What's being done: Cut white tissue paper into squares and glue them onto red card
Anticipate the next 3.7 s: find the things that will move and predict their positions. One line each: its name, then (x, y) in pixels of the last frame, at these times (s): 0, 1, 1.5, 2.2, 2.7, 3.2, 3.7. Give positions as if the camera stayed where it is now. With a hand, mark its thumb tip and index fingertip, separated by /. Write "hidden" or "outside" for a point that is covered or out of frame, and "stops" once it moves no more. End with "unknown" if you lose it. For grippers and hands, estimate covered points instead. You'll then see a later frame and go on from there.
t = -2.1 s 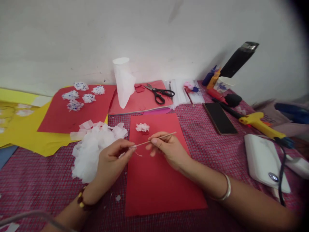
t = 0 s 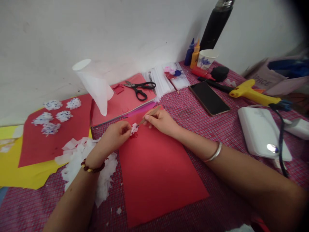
flat wooden craft stick: (149, 115) (152, 114) (153, 116) (139, 139) (138, 138) (138, 141) (144, 144)
small white tissue square: hidden hidden hidden (113, 149) (117, 153) (115, 155) (129, 162)
left hand: (133, 130)/(133, 134) (110, 129)/(114, 125) (99, 142)/(103, 135) (118, 151)/(114, 148) (109, 150)/(116, 150) (116, 155)/(115, 155) (129, 162)/(131, 164)
right hand: (144, 116)/(144, 123) (147, 113)/(147, 118) (148, 112)/(149, 117) (135, 139)/(132, 140) (135, 139)/(132, 139) (132, 142)/(132, 143) (136, 145)/(136, 151)

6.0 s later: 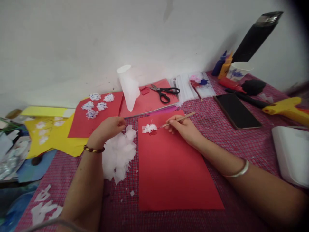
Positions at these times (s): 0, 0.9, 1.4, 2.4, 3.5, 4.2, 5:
flat wooden craft stick: (177, 120) (178, 125) (179, 123) (175, 116) (171, 123) (176, 119) (174, 122)
small white tissue square: hidden (151, 125) (152, 120) (157, 121) (156, 127) hidden hidden
left hand: (126, 126)/(126, 129) (149, 126)/(146, 126) (150, 118)/(147, 113) (156, 122)/(156, 120) (153, 126)/(153, 129) (126, 131)/(127, 129) (147, 119)/(144, 113)
right hand: (168, 121)/(168, 124) (167, 124)/(164, 125) (168, 121)/(165, 121) (172, 113)/(170, 116) (164, 124)/(161, 126) (170, 117)/(169, 122) (168, 121)/(164, 120)

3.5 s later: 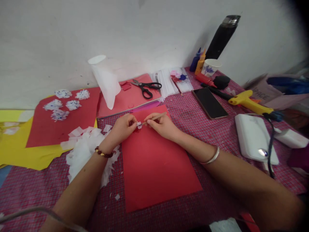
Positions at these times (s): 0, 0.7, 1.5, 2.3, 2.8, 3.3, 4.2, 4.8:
flat wooden craft stick: (154, 119) (158, 114) (156, 117) (156, 115) (155, 116) (157, 113) (154, 112) (152, 120)
small white tissue square: hidden hidden (124, 118) (129, 116) (129, 116) (128, 113) (134, 118) (136, 127)
left hand: (137, 123)/(137, 126) (106, 132)/(107, 129) (127, 117)/(124, 111) (126, 116)/(122, 110) (132, 118)/(126, 113) (126, 114)/(122, 110) (133, 117)/(134, 118) (128, 126)/(128, 128)
right hand: (147, 121)/(145, 122) (152, 113)/(152, 118) (149, 117)/(145, 116) (150, 115)/(147, 114) (149, 116)/(146, 116) (151, 113)/(147, 111) (152, 107)/(150, 112) (146, 121)/(143, 125)

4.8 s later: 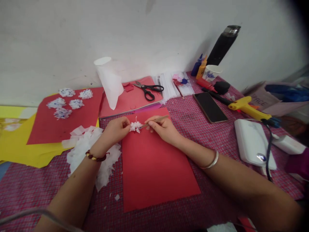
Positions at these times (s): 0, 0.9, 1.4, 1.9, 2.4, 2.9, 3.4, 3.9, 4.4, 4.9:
flat wooden craft stick: (154, 122) (150, 125) (158, 119) (157, 119) (158, 120) (158, 119) (157, 121) (158, 118) (154, 131) (140, 149)
small white tissue square: hidden hidden hidden hidden hidden hidden hidden (108, 147) (104, 147) (115, 154)
left hand: (130, 127)/(130, 128) (117, 123)/(125, 122) (117, 137)/(116, 135) (115, 131)/(113, 136) (110, 134)/(110, 136) (108, 126)/(106, 130) (101, 135)/(97, 137) (111, 148)/(109, 146) (103, 150)/(105, 152) (117, 153)/(115, 147)
right hand: (148, 122)/(145, 126) (146, 125)/(141, 127) (154, 116)/(151, 120) (154, 116)/(151, 120) (154, 116)/(152, 120) (155, 116)/(152, 120) (154, 118)/(151, 121) (154, 114)/(152, 118) (150, 127)/(148, 130) (136, 149)/(132, 149)

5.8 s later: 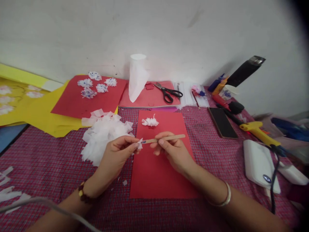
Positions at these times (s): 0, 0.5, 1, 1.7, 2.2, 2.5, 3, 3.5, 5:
flat wooden craft stick: (163, 139) (163, 143) (169, 133) (164, 133) (170, 131) (170, 130) (169, 131) (161, 131) (157, 141)
small white tissue square: (140, 144) (141, 149) (150, 128) (149, 125) hidden hidden hidden hidden hidden
small white tissue square: hidden hidden hidden (134, 147) (134, 147) (134, 147) (134, 147) (129, 139) (130, 141)
left hand: (139, 143)/(139, 143) (140, 150)/(141, 153) (147, 155)/(147, 142) (148, 162)/(153, 163) (149, 167)/(155, 168) (152, 175)/(151, 180) (130, 144)/(127, 150) (131, 141)/(128, 137) (131, 139)/(135, 138)
right hand: (159, 140)/(157, 138) (161, 144)/(155, 143) (162, 132)/(158, 131) (158, 133)/(152, 131) (163, 129)/(159, 128) (165, 128)/(162, 131) (165, 128)/(161, 131) (156, 131)/(149, 128) (153, 141)/(146, 140)

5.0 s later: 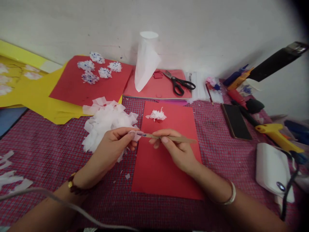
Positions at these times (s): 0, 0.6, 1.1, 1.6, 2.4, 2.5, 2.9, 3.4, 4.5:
flat wooden craft stick: (167, 138) (165, 137) (168, 137) (169, 137) (167, 129) (167, 130) (165, 133) (171, 132) (163, 134)
small white tissue square: (136, 135) (134, 133) (140, 134) (145, 141) (154, 119) (156, 119) (156, 119) (158, 121) hidden
left hand: (137, 133)/(140, 131) (130, 127)/(134, 121) (138, 134)/(136, 133) (139, 144)/(141, 146) (155, 166)/(161, 167) stops
right hand: (163, 138)/(155, 136) (161, 138)/(152, 134) (162, 138)/(156, 132) (167, 138)/(162, 138) (163, 128)/(154, 123) (163, 127)/(154, 123) (163, 129)/(154, 123) (166, 130)/(158, 125) (162, 131)/(155, 123)

